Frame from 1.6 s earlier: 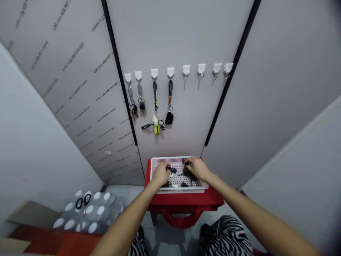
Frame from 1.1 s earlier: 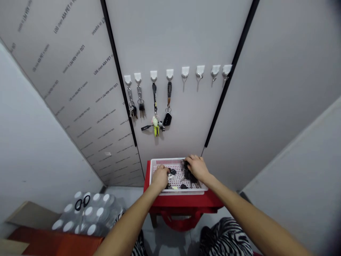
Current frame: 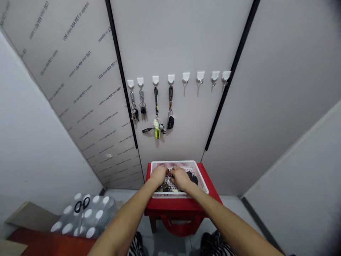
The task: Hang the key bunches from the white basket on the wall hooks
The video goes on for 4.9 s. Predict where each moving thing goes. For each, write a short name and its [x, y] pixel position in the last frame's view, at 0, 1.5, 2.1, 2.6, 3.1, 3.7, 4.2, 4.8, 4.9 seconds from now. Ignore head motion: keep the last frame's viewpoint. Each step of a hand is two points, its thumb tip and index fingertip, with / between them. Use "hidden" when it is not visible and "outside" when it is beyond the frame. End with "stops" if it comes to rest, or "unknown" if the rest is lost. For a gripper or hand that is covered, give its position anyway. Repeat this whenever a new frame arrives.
bunch of black-headed keys: [169, 173] [186, 96] [183, 102] stops
bunch of black-headed keys: hidden [179, 180] [179, 180] [178, 182] [180, 178] [180, 175] [191, 143] [203, 87] [201, 88]
left hand: [165, 173]/[167, 175] [186, 100]/[188, 92] [174, 167]/[177, 161] [173, 181]/[180, 179] [175, 177]/[176, 176] [179, 175]/[177, 172] [183, 146]/[186, 142] [201, 91]/[202, 81] [199, 93]/[200, 84]
right hand: [172, 178]/[169, 176] [189, 81]/[187, 83] [186, 172]/[182, 170] [182, 185]/[180, 183] [179, 182]/[178, 179] [180, 172]/[180, 174] [193, 137]/[194, 140] [204, 78]/[206, 78] unknown

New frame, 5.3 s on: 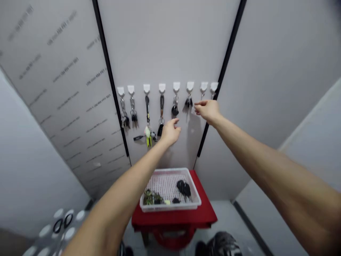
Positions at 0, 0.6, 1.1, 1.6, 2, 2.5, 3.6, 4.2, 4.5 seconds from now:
bunch of black-headed keys: [181, 186] [181, 186] [180, 187] [177, 178] [196, 136] [204, 100] [201, 105] stops
black-headed keys on ring: [186, 191] [186, 191] [186, 191] [186, 191] [186, 191] [186, 191] [177, 185] [180, 171] [192, 157]
left hand: [179, 129]/[179, 121] [169, 192]/[171, 186] [169, 193]/[172, 187] [179, 182]/[181, 172] [193, 143]/[194, 137] [205, 108]/[205, 100] [168, 195]/[171, 191] [177, 172]/[178, 166] [188, 157]/[193, 156]
right hand: [194, 110]/[192, 108] [185, 182]/[184, 183] [182, 186]/[181, 189] [181, 170]/[178, 173] [200, 129]/[198, 131] [209, 93]/[207, 94] [180, 185]/[182, 186] [185, 166]/[184, 168] [195, 151]/[195, 151]

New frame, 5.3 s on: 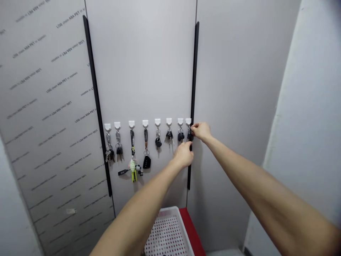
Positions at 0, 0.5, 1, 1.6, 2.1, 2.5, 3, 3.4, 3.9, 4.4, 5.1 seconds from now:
key bunch with silver clip: [110, 151] [110, 151] [110, 151] [110, 144] [101, 119] [104, 128] [130, 190] hidden hidden hidden hidden
key bunch with silver clip: [119, 148] [119, 148] [119, 148] [118, 146] [107, 120] [111, 126] [136, 186] hidden hidden hidden hidden
key bunch with neon green fob and strap: [133, 167] [133, 167] [133, 167] [129, 165] [134, 147] [155, 203] [152, 236] stops
black car fob with braided strap: [147, 159] [147, 159] [147, 159] [147, 159] [147, 159] [147, 159] [147, 159] [147, 159] [147, 159] [129, 136] [157, 202]
bunch of black-headed keys: [158, 142] [158, 142] [158, 142] [158, 142] [158, 142] [158, 142] [158, 142] [157, 137] [151, 163] [150, 220] hidden
bunch of black-headed keys: [169, 135] [169, 135] [169, 135] [169, 135] [169, 135] [169, 135] [169, 135] [169, 135] [169, 135] [169, 135] [164, 163]
left hand: [191, 151]/[192, 143] [154, 170]/[152, 161] [127, 155]/[111, 131] [117, 153]/[104, 145] [100, 122]/[97, 118] [107, 124]/[103, 126] [132, 190]/[135, 185] [136, 228]/[141, 207] [145, 144]/[146, 145] [137, 116]/[135, 119] [154, 200]/[153, 210]
right hand: [192, 129]/[190, 130] [171, 157]/[170, 149] [130, 154]/[146, 129] [127, 149]/[128, 153] [124, 128]/[124, 129] [135, 181]/[133, 183] [151, 175]/[151, 175] [158, 134]/[157, 135] [154, 158]/[155, 165] [166, 142]/[168, 136] [165, 165]/[162, 164]

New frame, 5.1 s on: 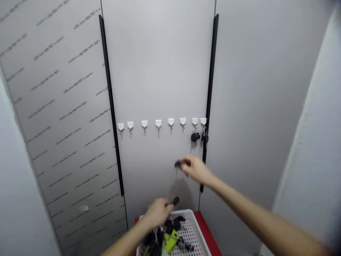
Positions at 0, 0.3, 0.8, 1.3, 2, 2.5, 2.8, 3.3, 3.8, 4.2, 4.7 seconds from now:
black car fob with braided strap: [172, 205] [167, 210] [160, 219] [152, 228] [152, 228] [152, 228] [152, 228] [152, 228] [162, 223] [169, 227] [158, 224]
black-headed keys on ring: [205, 137] [205, 137] [207, 135] [197, 144] hidden hidden hidden hidden hidden hidden hidden
left hand: [172, 203]/[170, 214] [177, 187]/[177, 184] [196, 137]/[197, 141] [195, 139]/[194, 144] [157, 177]/[161, 197] [152, 170]/[156, 194] [157, 218]/[156, 229] [154, 244]/[157, 243] [154, 232]/[155, 227] [164, 240]/[164, 224] [156, 198]/[161, 198]
right hand: [182, 167]/[178, 166] [195, 164]/[195, 158] [212, 131]/[209, 132] [201, 139]/[196, 139] [177, 175]/[176, 195] [171, 168]/[169, 192] [157, 214]/[166, 230] [168, 253]/[168, 250] [176, 218]/[175, 220] [180, 235]/[179, 235] [156, 193]/[158, 185]

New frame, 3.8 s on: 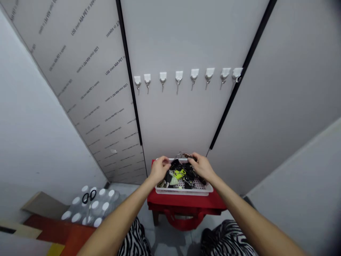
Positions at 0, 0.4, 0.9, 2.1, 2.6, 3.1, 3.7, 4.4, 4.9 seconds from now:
key bunch with neon green fob and strap: [178, 175] [178, 175] [178, 175] [178, 175] [178, 175] [176, 175] [184, 167] stops
black car fob with braided strap: [175, 164] [180, 166] [173, 161] [143, 121] [141, 117] stops
left hand: [170, 166]/[170, 164] [177, 171]/[178, 162] [174, 143]/[177, 144] [138, 100]/[141, 103] [164, 167]/[166, 162] [174, 183]/[174, 171] [171, 158]/[171, 160] [177, 154]/[179, 156] [180, 153]/[188, 159]
right hand: [189, 159]/[187, 161] [191, 169]/[189, 169] [175, 138]/[176, 133] [136, 93]/[139, 96] [176, 172]/[175, 173] [180, 179]/[176, 170] [187, 165]/[185, 167] [189, 160]/[190, 167] [189, 159]/[184, 159]

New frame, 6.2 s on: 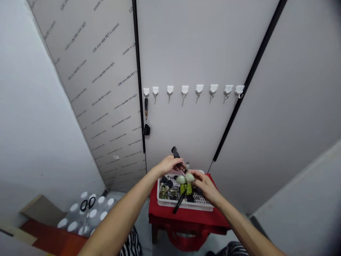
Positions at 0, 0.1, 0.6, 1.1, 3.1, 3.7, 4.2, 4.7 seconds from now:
key bunch with neon green fob and strap: [184, 179] [177, 177] [167, 168] [159, 138] [154, 132] stops
left hand: [183, 160]/[185, 168] [184, 159]/[186, 167] [174, 149]/[174, 156] [154, 113]/[156, 119] unknown
right hand: [192, 181]/[186, 174] [193, 171]/[189, 166] [169, 138]/[166, 137] [149, 107]/[154, 104] [176, 164]/[174, 165] [183, 195]/[181, 188] [194, 200]/[187, 191] [190, 176]/[189, 175]

